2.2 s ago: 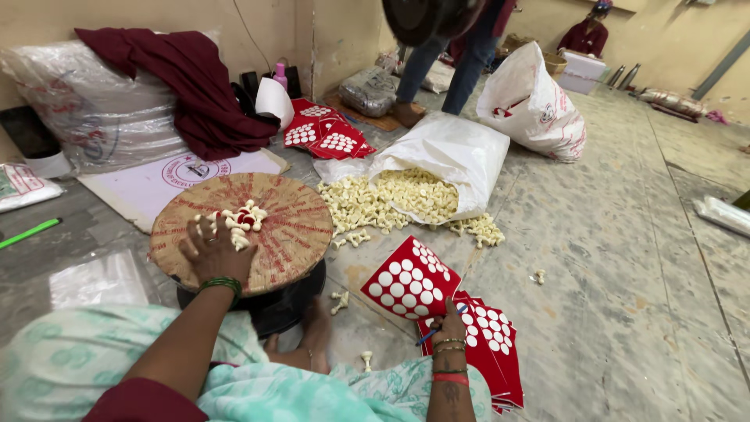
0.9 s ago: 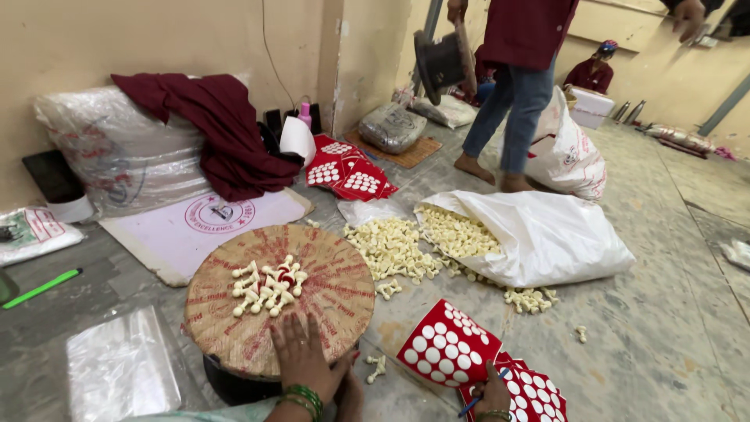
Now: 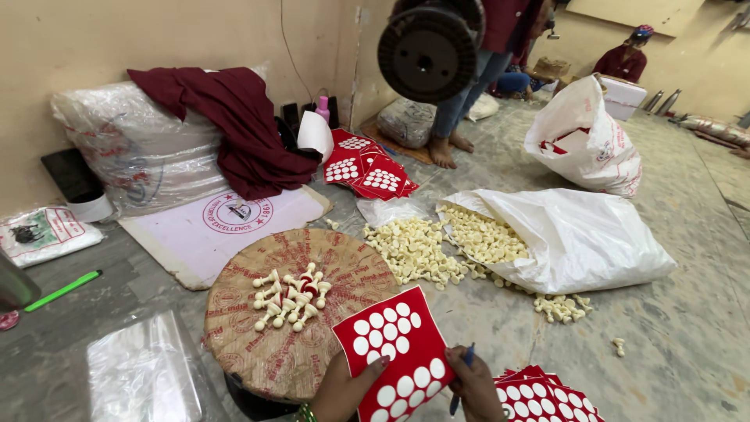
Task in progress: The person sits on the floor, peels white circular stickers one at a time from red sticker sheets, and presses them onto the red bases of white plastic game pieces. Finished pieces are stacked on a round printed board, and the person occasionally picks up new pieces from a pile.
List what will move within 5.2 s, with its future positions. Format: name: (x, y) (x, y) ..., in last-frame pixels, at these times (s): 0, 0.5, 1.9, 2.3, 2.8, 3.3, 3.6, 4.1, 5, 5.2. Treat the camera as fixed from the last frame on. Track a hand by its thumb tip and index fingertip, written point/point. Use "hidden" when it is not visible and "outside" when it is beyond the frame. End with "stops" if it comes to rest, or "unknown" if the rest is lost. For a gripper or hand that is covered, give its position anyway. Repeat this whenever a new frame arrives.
red sticker sheet with white circles: (395, 355) (362, 351) (359, 358) (361, 357) (363, 366) (366, 353) (362, 332) (359, 332) (361, 343) (361, 344)
blue pen: (462, 377) (469, 355) (428, 390) (429, 385) (431, 390) (435, 384) (432, 368) stops
left hand: (383, 362)/(380, 346) (348, 343)/(345, 334) (346, 347)/(339, 336) (347, 345)/(339, 335) (349, 349)/(343, 339) (356, 338)/(350, 324) (351, 319)/(343, 308) (346, 319)/(308, 283) (350, 325)/(345, 302) (349, 325)/(345, 303)
right hand: (450, 351)/(449, 362) (453, 352)/(451, 351) (409, 386)/(418, 385) (410, 384)/(420, 384) (414, 389)/(422, 388) (420, 381)/(428, 380) (416, 363)/(422, 363) stops

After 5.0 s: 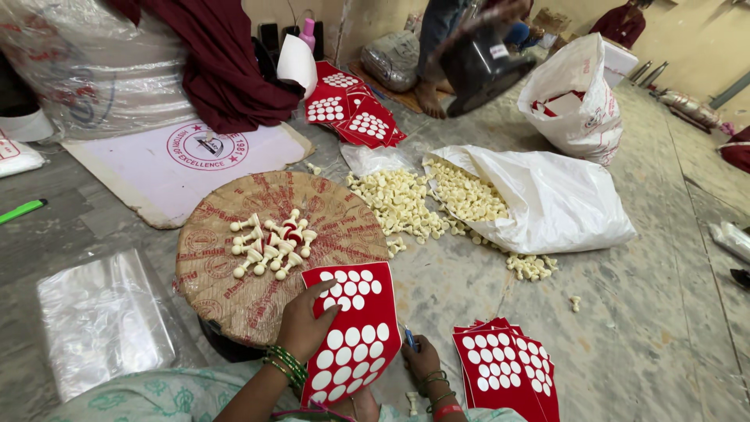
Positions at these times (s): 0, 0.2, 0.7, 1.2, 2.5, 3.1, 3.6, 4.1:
red sticker sheet with white circles: (350, 328) (350, 328) (350, 329) (356, 317) (327, 295) (328, 315) (327, 321) (311, 332)
blue pen: (410, 341) (410, 340) (410, 338) (404, 325) (401, 336) stops
white plastic pawn: (411, 402) (411, 402) (411, 402) (411, 402) (403, 316) (304, 298) (296, 321) (274, 323)
left hand: (338, 308)/(334, 281) (337, 308)/(332, 282) (339, 312)/(330, 284) (343, 307)/(334, 281) (315, 296)/(306, 269) (302, 325)/(305, 310) (304, 324)/(302, 311) (301, 322)/(298, 314)
right hand: (398, 340)/(403, 339) (398, 340)/(403, 339) (399, 332)/(404, 329) (390, 322)/(401, 309) (404, 298)/(404, 303) (300, 308)/(305, 294) (307, 314)/(305, 308) (331, 305)/(331, 300)

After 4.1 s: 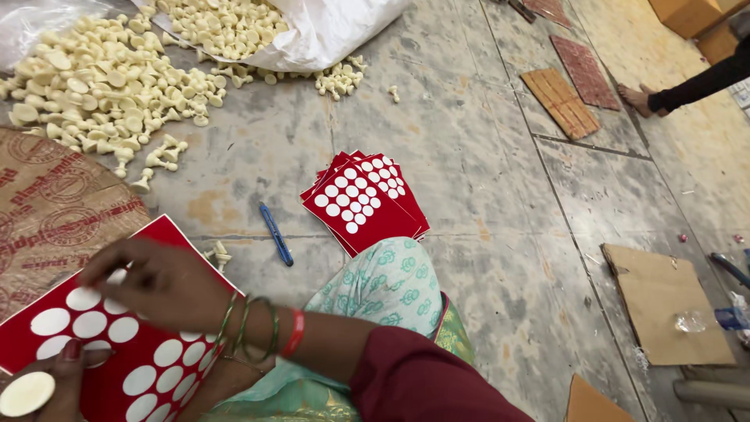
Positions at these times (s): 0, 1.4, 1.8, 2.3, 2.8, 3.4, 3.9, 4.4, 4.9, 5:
red sticker sheet with white circles: (123, 340) (109, 343) (113, 345) (108, 353) (116, 352) (115, 340) (94, 333) (132, 325) outside outside
white plastic pawn: (27, 394) (23, 383) (22, 387) (44, 382) (71, 367) (77, 355) outside outside outside outside
white plastic pawn: (220, 252) (189, 232) (108, 330) (30, 363) (43, 364) (40, 360) outside outside outside outside
left hand: (87, 348)/(73, 338) (50, 362)/(60, 354) (51, 362)/(54, 351) (68, 372)/(64, 341) (84, 368)/(75, 350) (79, 362)/(72, 337) (11, 362)/(20, 346) outside outside outside
right hand: (111, 294)/(105, 286) (186, 236)/(192, 219) (135, 298)/(131, 306) (66, 334)/(38, 343) (63, 344)/(32, 354) (72, 336)/(33, 343) (121, 239)/(130, 214) (134, 247)/(121, 234) outside outside

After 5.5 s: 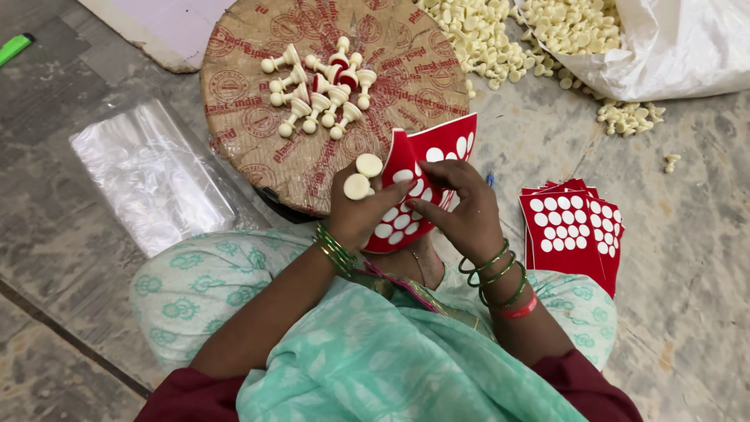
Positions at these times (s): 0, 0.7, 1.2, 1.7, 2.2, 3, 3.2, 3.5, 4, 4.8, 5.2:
red sticker sheet with white circles: (416, 182) (416, 191) (430, 189) (417, 196) (434, 225) (421, 216) (416, 216) (406, 195) (408, 191) (411, 181) (408, 182)
white plastic pawn: (357, 186) (357, 185) (374, 199) (360, 186) (361, 184) (370, 192) (363, 186) (352, 179) (367, 186) (372, 184) (367, 177)
white plastic pawn: (369, 165) (369, 163) (385, 170) (373, 164) (375, 163) (388, 174) (381, 167) (367, 158) (384, 164) (389, 163) (381, 154)
left hand: (410, 186)/(390, 182) (411, 192)/(397, 186) (415, 189)/(399, 178) (414, 194)/(390, 189) (420, 203)/(413, 179) (423, 213)/(393, 203) (418, 204)/(395, 192) (408, 184)/(382, 185) (411, 185)/(399, 178) (409, 181)/(397, 164) (407, 177)/(393, 171)
right hand: (414, 207)/(423, 166) (422, 200)/(428, 174) (426, 191)/(460, 165) (426, 201)/(436, 159) (448, 182)/(448, 154) (453, 167)/(465, 162) (450, 167)/(473, 149) (415, 204)/(422, 172) (423, 192)/(421, 178) (422, 185)/(421, 171) (418, 190)/(424, 166)

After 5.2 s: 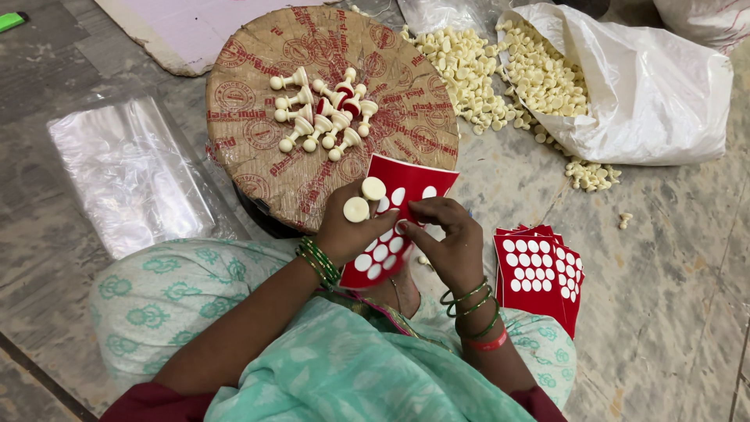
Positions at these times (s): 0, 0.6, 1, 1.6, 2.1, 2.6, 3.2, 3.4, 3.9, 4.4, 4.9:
red sticker sheet with white circles: (396, 219) (395, 222) (397, 225) (406, 221) (405, 219) (405, 221) (404, 219) (401, 220) (408, 225) (402, 237) (397, 226)
white plastic pawn: (356, 210) (369, 209) (362, 210) (378, 222) (380, 222) (381, 223) (381, 221) (378, 221) (373, 239) (368, 242) (379, 223)
white plastic pawn: (373, 189) (385, 189) (381, 191) (395, 206) (396, 205) (396, 207) (393, 202) (390, 203) (393, 220) (386, 228) (444, 167)
left hand: (396, 214)/(382, 207) (399, 213)/(391, 190) (399, 218)/(391, 197) (408, 222)/(399, 208) (403, 223)/(400, 201) (403, 223)/(398, 200) (401, 223)/(398, 205) (401, 222)/(396, 210) (397, 240)/(397, 212) (384, 245)/(396, 219) (401, 221)/(385, 211)
right hand: (405, 228)/(413, 205) (408, 222)/(410, 211) (414, 221)/(412, 214) (422, 212)/(431, 204) (405, 216)/(412, 207) (404, 218)/(409, 208) (398, 224)/(395, 205) (401, 234)/(395, 209) (395, 220)/(382, 212) (397, 216)/(378, 221) (453, 164)/(432, 158)

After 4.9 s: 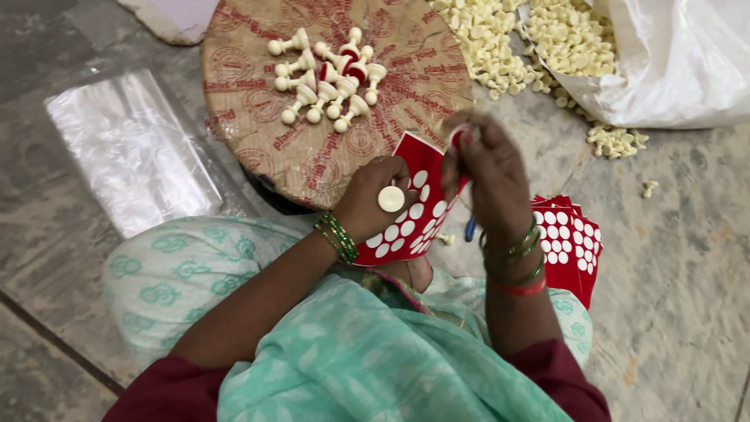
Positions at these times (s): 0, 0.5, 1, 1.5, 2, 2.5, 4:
red sticker sheet with white circles: (410, 202) (413, 201) (424, 205) (436, 229) (428, 213) (432, 206) hidden
white plastic pawn: (391, 199) (392, 196) (364, 185) (394, 221) (373, 197) (386, 210) hidden
white plastic pawn: (462, 138) (394, 92) stops
left hand: (414, 197)/(398, 186) (413, 192)/(392, 182) (417, 190)/(382, 183) (421, 219)/(396, 203) (417, 208)/(382, 196) (420, 208)/(392, 198) unknown
right hand: (472, 135)/(448, 128) (419, 89)/(412, 49) (476, 159)/(471, 152) (446, 177)/(443, 171) (420, 223)/(430, 188) (430, 214)/(434, 196) (397, 212)/(401, 211)

